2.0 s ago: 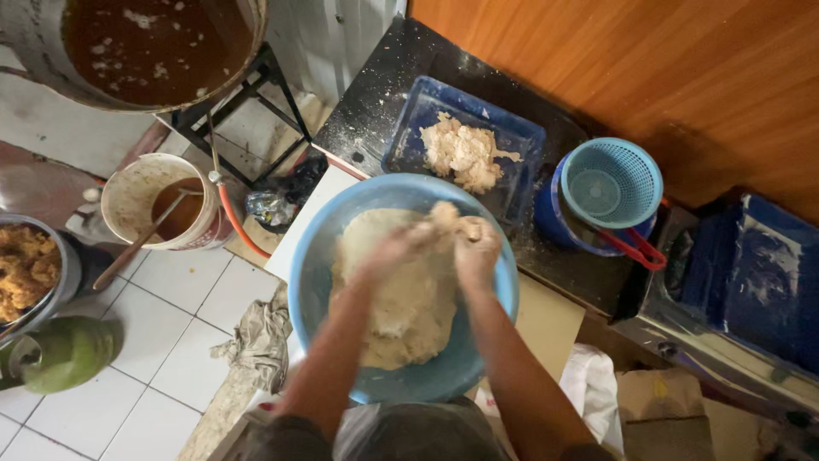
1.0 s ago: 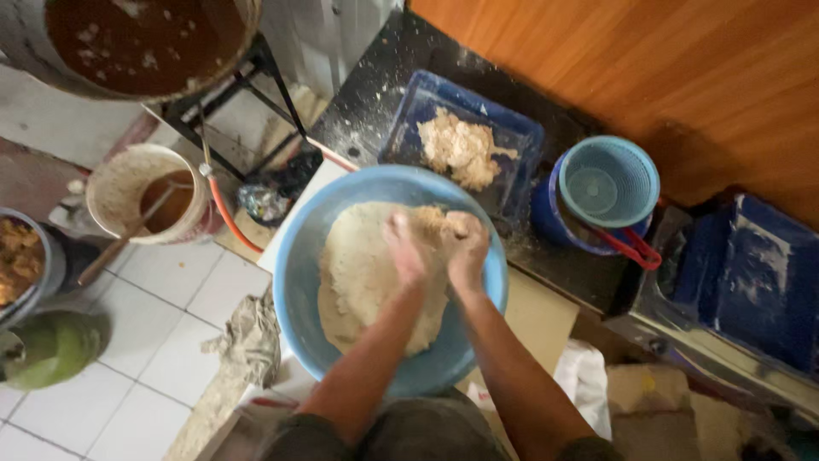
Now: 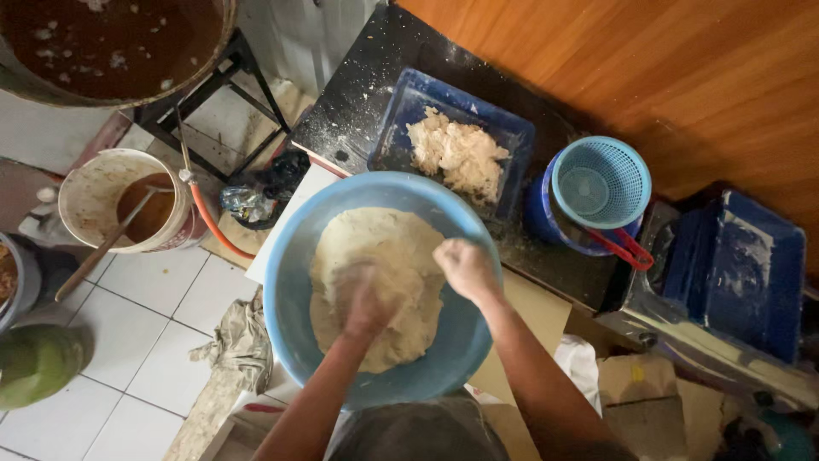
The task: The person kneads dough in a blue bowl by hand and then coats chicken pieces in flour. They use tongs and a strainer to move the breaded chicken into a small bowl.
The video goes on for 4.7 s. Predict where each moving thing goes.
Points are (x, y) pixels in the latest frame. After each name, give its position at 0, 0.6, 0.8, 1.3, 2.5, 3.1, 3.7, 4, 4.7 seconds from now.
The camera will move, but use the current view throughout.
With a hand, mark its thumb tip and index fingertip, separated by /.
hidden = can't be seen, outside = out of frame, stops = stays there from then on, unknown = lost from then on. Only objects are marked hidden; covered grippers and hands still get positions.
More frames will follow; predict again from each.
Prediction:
flour-coated chicken pieces: hidden (386, 278) (394, 275) (404, 293) (429, 227) (417, 236) (436, 235) (450, 236) (426, 237)
left hand: (396, 291)/(370, 265) (360, 279)/(363, 266) (378, 287)/(372, 269) (376, 303)/(380, 291) (394, 233)/(381, 233) (404, 244)/(393, 230) (366, 212)/(353, 197) (379, 231)/(385, 226) (387, 231)/(388, 226)
right hand: (443, 242)/(454, 242) (406, 270)/(393, 263) (404, 295)/(399, 273) (425, 310)/(422, 290) (441, 235)/(450, 229) (433, 240)/(439, 219) (435, 241)/(443, 234) (443, 239)/(452, 240) (437, 242)/(447, 238)

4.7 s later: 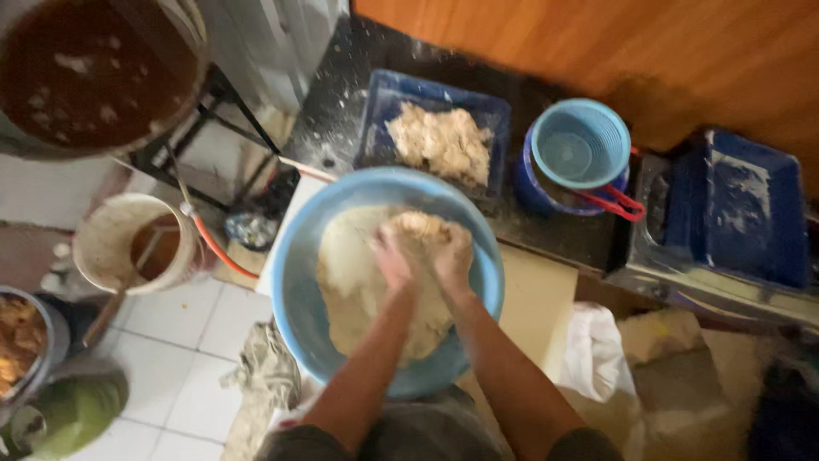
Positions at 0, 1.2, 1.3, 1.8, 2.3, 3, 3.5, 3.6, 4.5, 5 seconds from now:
flour-coated chicken pieces: (421, 228) (432, 144) stops
flour-coated chicken pieces: hidden hidden (398, 303) (394, 259) (427, 260) (441, 222) (440, 220) (403, 224) (435, 222) (431, 229)
left hand: (384, 228)/(385, 224) (369, 290)/(366, 294) (375, 284)/(374, 286) (368, 269)/(375, 268) (357, 256)/(356, 249) (374, 241)/(362, 229) (384, 239)/(376, 235) (384, 242)/(377, 235) (382, 236)/(374, 227) (381, 239)/(383, 231)
right hand: (433, 232)/(442, 226) (413, 255)/(415, 267) (404, 256)/(402, 273) (406, 269)/(401, 251) (422, 257)/(425, 249) (424, 221)/(419, 218) (426, 224)/(437, 221) (417, 227)/(443, 216) (440, 224)/(444, 226) (440, 236)/(443, 234)

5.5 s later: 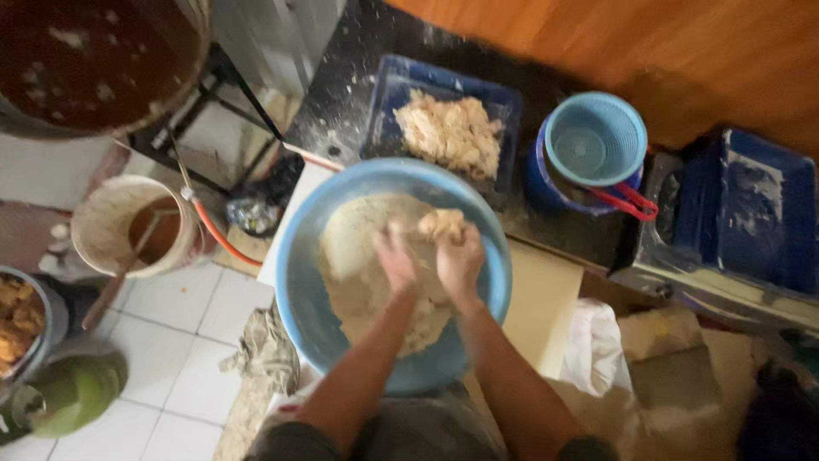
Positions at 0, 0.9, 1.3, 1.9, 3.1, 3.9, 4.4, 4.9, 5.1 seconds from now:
flour-coated chicken pieces: (440, 225) (468, 140) (468, 140) (468, 140) (468, 140) (468, 140) (468, 140) hidden hidden
flour-coated chicken pieces: hidden hidden (402, 312) (407, 256) (427, 223) (437, 229) (434, 238) (474, 172) (454, 137)
left hand: (390, 227)/(390, 223) (404, 296)/(389, 278) (396, 287)/(386, 284) (369, 240)/(378, 242) (389, 227)/(393, 219) (385, 222)/(378, 214) (391, 226)/(382, 223) (433, 282)/(418, 255) (438, 299)/(443, 291)
right hand: (444, 230)/(449, 226) (437, 252)/(445, 251) (402, 268)/(396, 279) (431, 253)/(426, 235) (436, 225)/(441, 226) (441, 229)/(453, 221) (442, 231)/(447, 231) (485, 165)/(490, 156) (492, 156)/(500, 151)

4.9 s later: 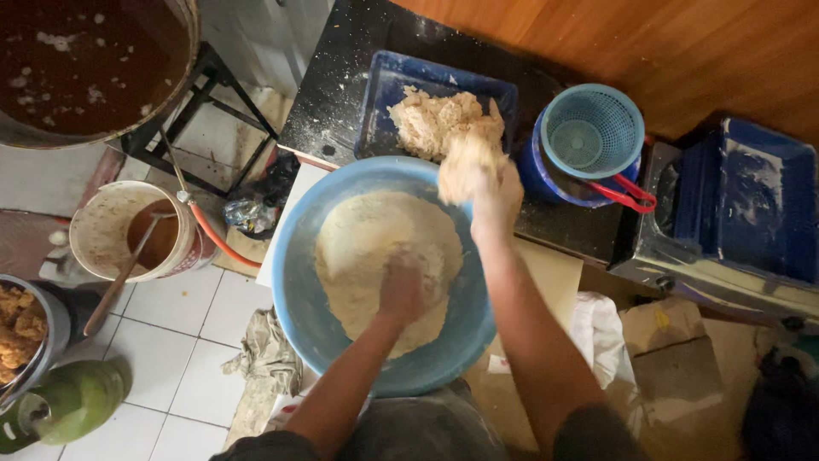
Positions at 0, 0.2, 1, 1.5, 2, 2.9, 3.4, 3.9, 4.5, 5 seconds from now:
flour-coated chicken pieces: (468, 168) (446, 132) stops
flour-coated chicken pieces: hidden hidden (385, 260) (404, 241) (427, 223) (400, 214) (434, 223) (447, 227) (440, 225) (442, 222)
left hand: (430, 279)/(415, 252) (435, 296)/(440, 287) (367, 263)/(364, 244) (375, 240)/(358, 231) (368, 219)/(351, 204) (392, 224)/(371, 214) (402, 225)/(393, 215) (401, 230)/(398, 218) (382, 206)/(373, 196) (370, 228)/(378, 216)
right hand: (480, 161)/(485, 151) (486, 151)/(495, 146) (419, 262)/(405, 265) (424, 250)/(422, 240) (434, 233)/(445, 204) (417, 220)/(414, 218) (433, 211)/(438, 202) (429, 232)/(436, 222) (434, 227)/(439, 223) (433, 232)/(442, 227)

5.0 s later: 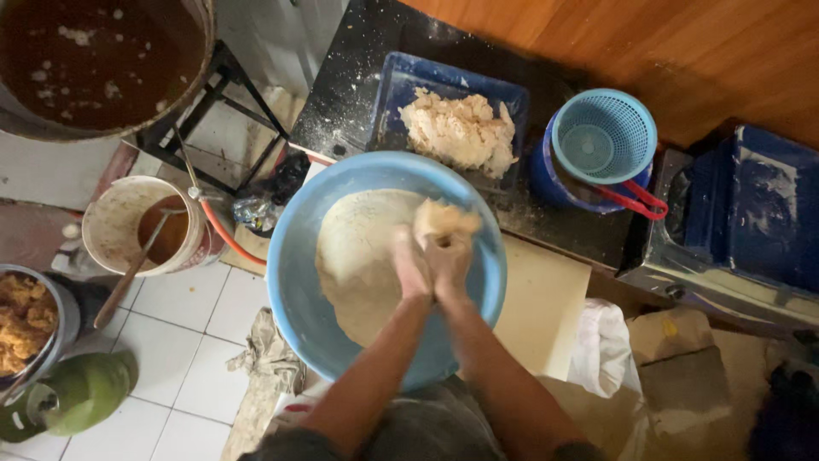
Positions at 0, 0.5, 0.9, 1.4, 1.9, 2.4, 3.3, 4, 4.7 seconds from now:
flour-coated chicken pieces: (445, 220) (471, 191) (479, 168) stops
flour-coated chicken pieces: hidden hidden hidden (395, 251) (430, 218) (440, 215) (477, 181) (469, 146) (469, 146)
left hand: (373, 227)/(382, 215) (433, 280)/(424, 257) (408, 289)/(404, 282) (386, 253)/(383, 247) (351, 224)/(356, 216) (379, 229)/(375, 215) (402, 226)/(363, 195) (367, 261)/(334, 244) (392, 264)/(386, 254)
right hand: (436, 233)/(445, 227) (473, 201)/(482, 183) (496, 154)/(520, 141) (402, 276)/(402, 249) (418, 231)/(423, 215) (435, 221)/(447, 212) (480, 181)/(489, 159) (386, 257)/(388, 263) (429, 265)/(422, 242)

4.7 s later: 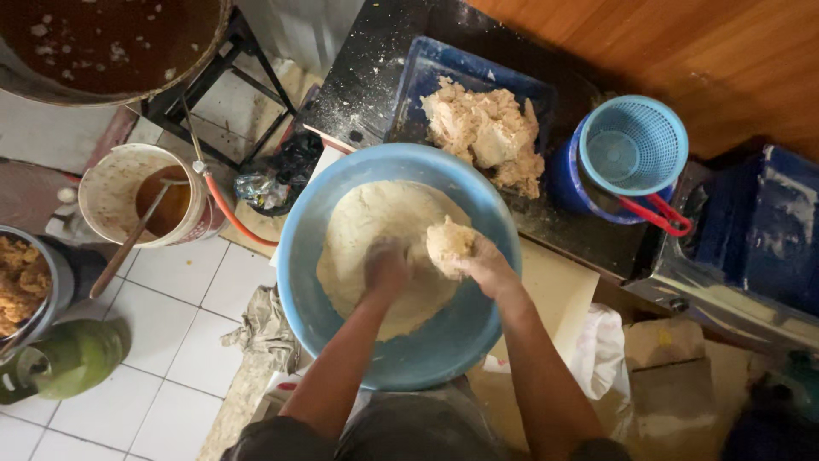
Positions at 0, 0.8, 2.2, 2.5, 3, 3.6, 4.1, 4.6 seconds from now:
flour-coated chicken piece: (449, 245) (456, 228) (527, 170) stops
large light blue bowl: (398, 265) (398, 265) (398, 265) (398, 265) (398, 265) (398, 265) (420, 264) (422, 273)
left hand: (408, 252)/(403, 242) (401, 244)/(382, 224) (398, 295)/(379, 267) (406, 294)/(398, 271) (364, 228)/(347, 206) (385, 275)/(390, 260) (375, 243)/(362, 222) (459, 276)/(451, 246)
right hand: (449, 258)/(443, 233) (459, 239)/(467, 214) (509, 174)/(545, 158) (426, 223)/(439, 207) (410, 265)/(416, 253) (420, 260)/(410, 255) (487, 233)/(482, 227) (451, 246)/(442, 238)

